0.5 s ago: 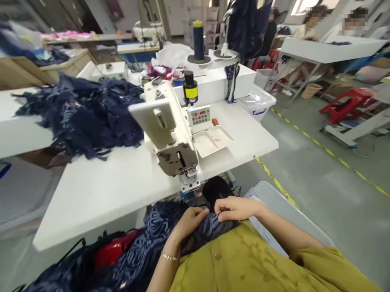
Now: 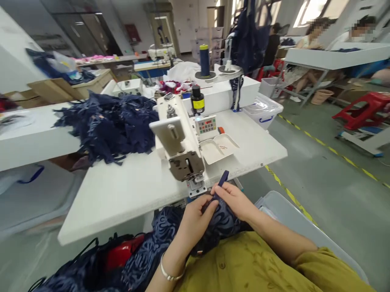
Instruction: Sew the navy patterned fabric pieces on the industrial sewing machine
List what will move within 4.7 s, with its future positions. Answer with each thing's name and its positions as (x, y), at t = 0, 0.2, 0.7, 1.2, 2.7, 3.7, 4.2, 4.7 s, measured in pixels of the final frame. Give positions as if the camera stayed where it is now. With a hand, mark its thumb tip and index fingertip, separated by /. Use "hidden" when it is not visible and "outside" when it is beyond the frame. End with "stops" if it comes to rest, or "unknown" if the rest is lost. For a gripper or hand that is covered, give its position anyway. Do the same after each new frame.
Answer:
navy patterned fabric piece: (219, 221) (215, 209) (208, 200) (208, 198) (227, 224) (218, 227) (198, 211) (205, 208)
left hand: (215, 201)/(215, 205) (202, 200)/(207, 190) (194, 208)/(199, 190) (196, 207)/(200, 189) (225, 221)/(223, 215) (215, 210)/(218, 200) (188, 199)/(191, 189) (197, 202)/(201, 189)
right hand: (215, 187)/(212, 192) (207, 176)/(207, 178) (195, 174)/(192, 169) (196, 174)/(194, 169) (227, 211)/(219, 204) (215, 192)/(215, 190) (198, 179)/(199, 171) (197, 176)/(195, 166)

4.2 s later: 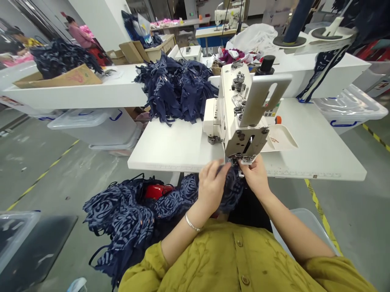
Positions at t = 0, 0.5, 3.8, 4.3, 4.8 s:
navy patterned fabric piece: (232, 188) (238, 189) hidden hidden (225, 216)
clear plastic bin: (303, 231) (303, 231) (303, 231) outside hidden
left hand: (225, 174)/(230, 166) (231, 180)/(239, 170) unknown

